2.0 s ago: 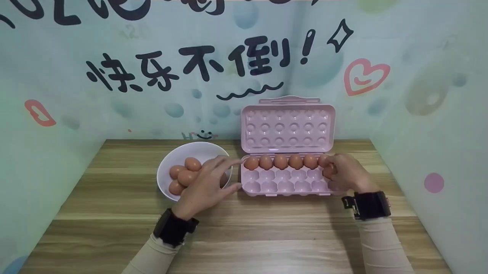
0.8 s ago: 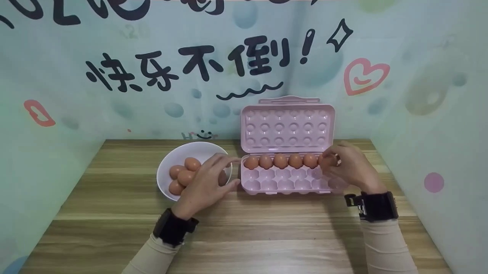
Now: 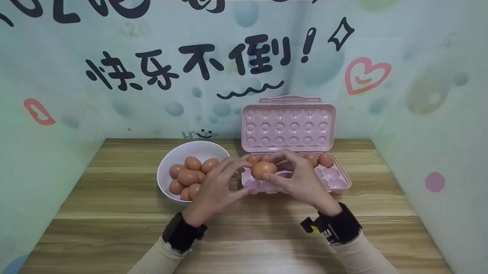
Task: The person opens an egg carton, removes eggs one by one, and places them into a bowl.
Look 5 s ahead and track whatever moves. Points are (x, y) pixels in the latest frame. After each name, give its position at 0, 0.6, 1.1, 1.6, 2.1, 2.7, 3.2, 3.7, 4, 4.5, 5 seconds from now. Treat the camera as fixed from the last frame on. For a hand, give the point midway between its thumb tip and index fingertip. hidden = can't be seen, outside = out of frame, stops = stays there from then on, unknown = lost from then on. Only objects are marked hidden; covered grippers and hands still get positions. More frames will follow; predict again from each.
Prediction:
brown egg: (264, 170) (254, 179) (216, 158) (184, 157) (185, 163) (189, 165) stops
left hand: (251, 171) (251, 173) (215, 153) (185, 151) (185, 156) (186, 157) (193, 153) (233, 169) (250, 181) (252, 184) (257, 186)
right hand: (264, 163) (256, 172) (273, 157) (286, 149) (287, 149) (288, 148) (291, 145) (279, 141) (261, 144) (247, 155) (247, 161)

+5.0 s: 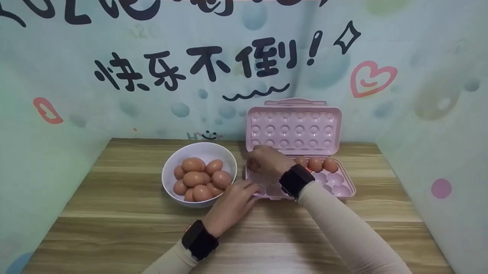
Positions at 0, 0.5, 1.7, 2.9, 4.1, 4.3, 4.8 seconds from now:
brown egg: (254, 164) (255, 165) (298, 151) (271, 176) (208, 156) stops
left hand: (261, 188) (259, 193) (259, 184) (267, 170) (207, 150) stops
right hand: (252, 163) (252, 160) (294, 146) (270, 170) (293, 151) stops

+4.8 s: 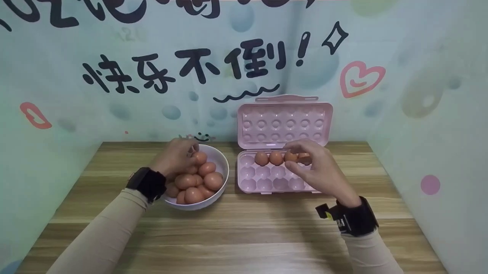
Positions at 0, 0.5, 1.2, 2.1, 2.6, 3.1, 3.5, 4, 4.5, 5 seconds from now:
brown egg: (262, 158) (262, 158) (260, 159) (260, 158) (264, 152) (261, 170) (252, 180) (227, 167) (173, 169) (166, 179)
left hand: (197, 150) (207, 149) (233, 170) (234, 171) (233, 163) (245, 165) (252, 175) (227, 163) (177, 163) (169, 172)
right hand: (284, 151) (277, 149) (259, 157) (257, 155) (263, 147) (261, 163) (253, 172) (261, 164) (282, 151) (285, 149)

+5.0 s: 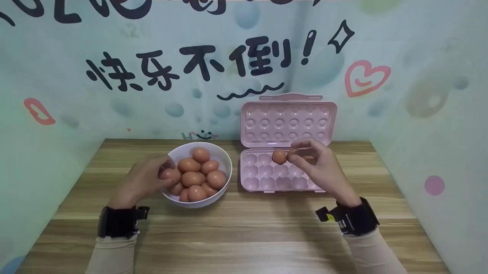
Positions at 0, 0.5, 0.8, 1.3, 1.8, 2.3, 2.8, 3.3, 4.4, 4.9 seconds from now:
brown egg: (280, 157) (280, 157) (280, 157) (280, 157) (277, 156) (277, 156) (277, 157) (279, 154) (256, 175) (250, 181)
left hand: (173, 169) (174, 166) (182, 160) (220, 157) (234, 165) (237, 168) (236, 168) (235, 166) (249, 170) (250, 175)
right hand: (289, 147) (290, 146) (291, 146) (280, 147) (273, 152) (273, 154) (273, 154) (274, 150) (258, 167) (252, 174)

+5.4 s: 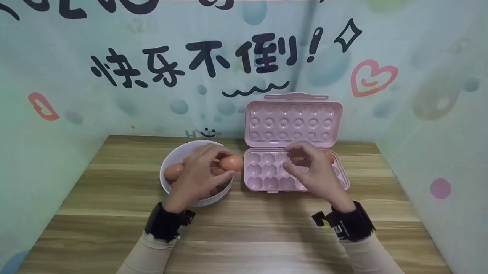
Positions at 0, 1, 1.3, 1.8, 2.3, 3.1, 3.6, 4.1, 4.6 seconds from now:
brown egg: (231, 164) (212, 162) stops
left hand: (231, 159) (211, 158) (211, 161) (217, 154) (235, 152) (264, 167) (265, 170) (263, 168) (262, 162)
right hand: (283, 154) (299, 142) (300, 142) (305, 140) (301, 138) (293, 151) (296, 154) (293, 150) (287, 149)

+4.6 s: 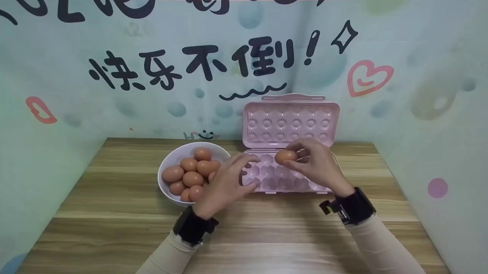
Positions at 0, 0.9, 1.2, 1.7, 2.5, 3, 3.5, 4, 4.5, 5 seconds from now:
brown egg: (286, 158) (268, 180) (255, 174) (221, 160) stops
left hand: (259, 166) (269, 176) (257, 168) (223, 155) (224, 157) (224, 153) (235, 154) (256, 171) (261, 181) (261, 184)
right hand: (284, 152) (269, 173) (274, 168) (291, 157) (299, 153) (303, 149) (306, 141) (305, 148) (304, 153) (305, 153)

